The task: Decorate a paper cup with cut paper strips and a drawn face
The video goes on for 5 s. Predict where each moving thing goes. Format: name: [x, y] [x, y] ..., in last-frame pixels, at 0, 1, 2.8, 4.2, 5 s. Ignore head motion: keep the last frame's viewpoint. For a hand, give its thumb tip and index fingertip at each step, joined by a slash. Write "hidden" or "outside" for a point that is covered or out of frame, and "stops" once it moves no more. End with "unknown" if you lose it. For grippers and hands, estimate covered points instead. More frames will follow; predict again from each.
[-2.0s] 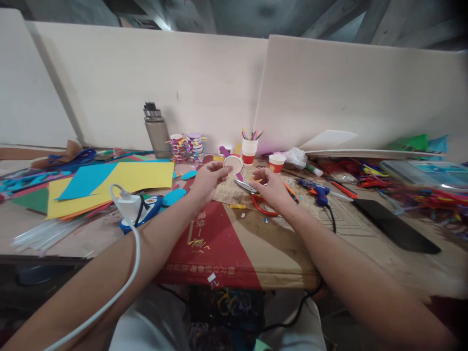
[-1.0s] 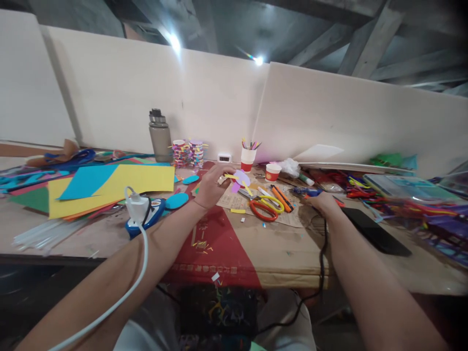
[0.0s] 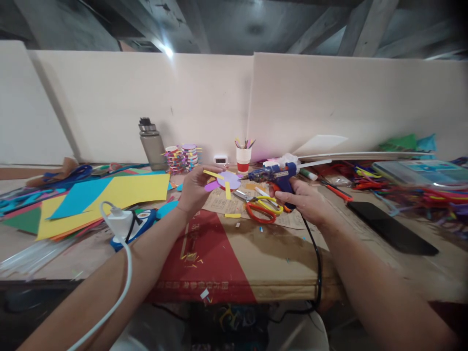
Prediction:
cut paper cup with purple disc and strips: [228, 180] [229, 183] [215, 166] [222, 173] [224, 173]
blue hot glue gun: [281, 175] [279, 177] [315, 189] [312, 198] [312, 198]
left hand: [231, 184]/[221, 174] [231, 185]/[222, 177] [216, 171]/[205, 167] [224, 178]/[213, 172] [223, 179]/[214, 174]
right hand: [274, 193]/[271, 186] [274, 195]/[270, 184] [309, 191]/[323, 192] [237, 211]/[238, 210] [235, 206]/[238, 208]

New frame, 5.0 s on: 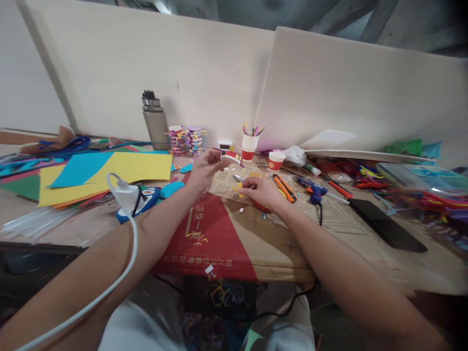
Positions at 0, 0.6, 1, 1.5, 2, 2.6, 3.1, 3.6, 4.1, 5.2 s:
cut paper cup with purple disc and strips: [231, 157] [231, 157] [232, 159] [232, 159] [230, 158] [230, 156] [236, 167] [237, 169] [237, 169] [242, 162]
short yellow paper strip: [238, 195] [244, 183] [238, 181] [229, 201] [226, 204] [228, 197] [256, 160] [250, 171] [248, 172] [256, 167]
left hand: [231, 163]/[220, 158] [231, 163]/[220, 158] [233, 165]/[221, 159] [232, 165]/[222, 159] [230, 163]/[221, 157] [231, 163]/[221, 156] [236, 169]/[229, 160] [239, 170]/[232, 161] [238, 169]/[232, 162] [240, 169]/[235, 168]
right hand: [239, 191]/[242, 193] [238, 190]/[243, 190] [239, 182]/[237, 190] [234, 202]/[232, 202] [238, 197]/[233, 188] [237, 196]/[232, 198] [263, 165]/[262, 165] [259, 170]/[247, 168] [256, 173]/[246, 172] [256, 170]/[255, 168]

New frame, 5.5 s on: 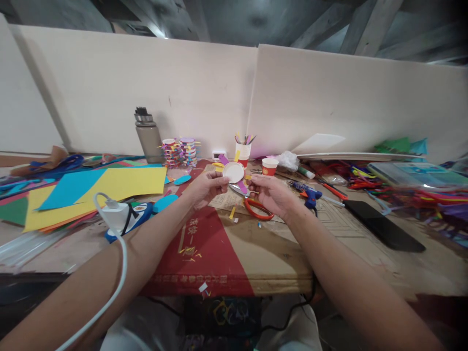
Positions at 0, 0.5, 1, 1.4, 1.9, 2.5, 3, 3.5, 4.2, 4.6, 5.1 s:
cut paper cup with purple disc and strips: [234, 173] [233, 172] [233, 172] [233, 173] [234, 174] [235, 177] [239, 181] [234, 177] [226, 173] [221, 175] [233, 186]
blue hot glue gun: [309, 194] [309, 194] [309, 194] [309, 194] [309, 194] [309, 194] [309, 194] [309, 194] [304, 188] [301, 181] [296, 166]
short yellow paper strip: [249, 177] [249, 179] [250, 179] [250, 179] [251, 180] [250, 184] [249, 184] [248, 183] hidden hidden [248, 192]
left hand: [232, 180]/[227, 180] [231, 178]/[226, 180] [231, 179]/[225, 181] [233, 181]/[226, 181] [233, 182]/[226, 183] [234, 184]/[227, 182] [236, 187]/[229, 182] [234, 181]/[227, 178] [225, 178]/[218, 172] [229, 180]/[224, 171] [233, 190]/[225, 179]
right hand: [249, 178]/[249, 178] [251, 169]/[252, 178] [251, 167]/[251, 177] [251, 168]/[249, 177] [250, 169]/[248, 176] [250, 171]/[246, 175] [243, 186]/[247, 176] [248, 176]/[250, 174] [297, 190]/[309, 187] unknown

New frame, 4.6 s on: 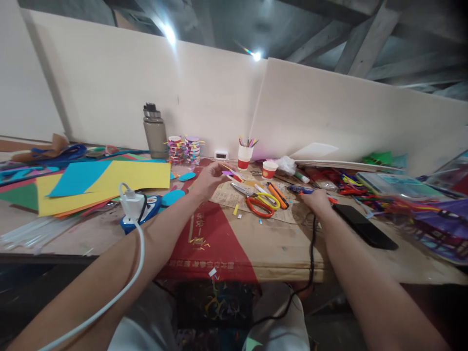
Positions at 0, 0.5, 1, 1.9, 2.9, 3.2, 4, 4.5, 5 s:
cut paper cup with purple disc and strips: [229, 174] [241, 184] [243, 188] [243, 189] [244, 192] [244, 186] [235, 178] [233, 165] [228, 161]
blue hot glue gun: [299, 183] [297, 170] [287, 176] [286, 179] [286, 179] [295, 174] [306, 188] [306, 196] [306, 196]
short yellow paper strip: hidden [255, 190] [256, 195] [256, 197] [256, 200] [257, 195] hidden hidden hidden
left hand: [236, 179]/[232, 170] [242, 188]/[234, 177] [245, 190]/[237, 180] [247, 194]/[239, 181] [243, 192]/[240, 184] [243, 186]/[240, 178] [240, 181]/[236, 171] [233, 171]/[224, 165] [228, 166]/[219, 162]

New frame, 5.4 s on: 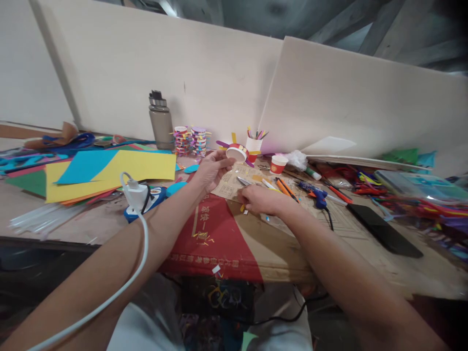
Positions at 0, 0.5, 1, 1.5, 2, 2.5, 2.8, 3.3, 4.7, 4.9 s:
cut paper cup with purple disc and strips: [236, 153] [243, 169] [245, 180] [243, 177] [240, 173] [240, 168] [238, 149] [243, 153] stops
short yellow paper strip: [243, 208] [266, 167] [265, 166] [260, 172] [258, 173] hidden hidden hidden hidden hidden
left hand: [237, 161]/[227, 157] [245, 170]/[237, 162] [247, 177]/[243, 172] [250, 176]/[242, 168] [249, 175]/[240, 168] [248, 172]/[241, 164] [243, 161]/[240, 159] stops
right hand: [250, 205]/[242, 206] [265, 172]/[266, 174] [266, 170]/[269, 169] [259, 176]/[262, 176] [258, 176]/[260, 177] [255, 180]/[256, 168] [255, 175]/[256, 159] [258, 175]/[255, 164] stops

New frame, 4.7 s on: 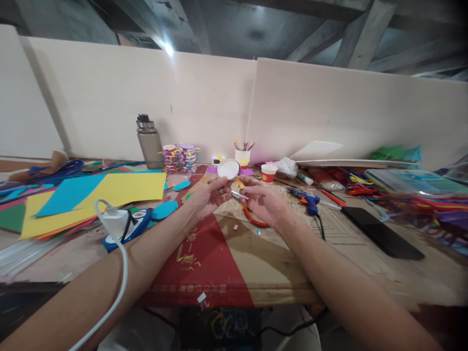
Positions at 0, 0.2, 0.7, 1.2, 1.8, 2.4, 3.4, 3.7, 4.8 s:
cut paper cup with purple disc and strips: [228, 170] [226, 169] [229, 172] [231, 173] [229, 171] [227, 170] [226, 172] [228, 181] [234, 193]
left hand: [229, 177]/[229, 177] [228, 177]/[227, 177] [229, 180]/[222, 183] [229, 181]/[224, 183] [228, 179]/[223, 182] [226, 177]/[221, 180] [223, 177]/[219, 178] [226, 183]/[221, 185] [234, 189]/[229, 193]
right hand: [244, 192]/[241, 179] [243, 191]/[242, 178] [243, 193]/[244, 177] [240, 195]/[241, 184] [239, 196]/[238, 183] [242, 191]/[245, 181] [246, 184]/[252, 187] [245, 185]/[251, 197] [233, 195]/[241, 183]

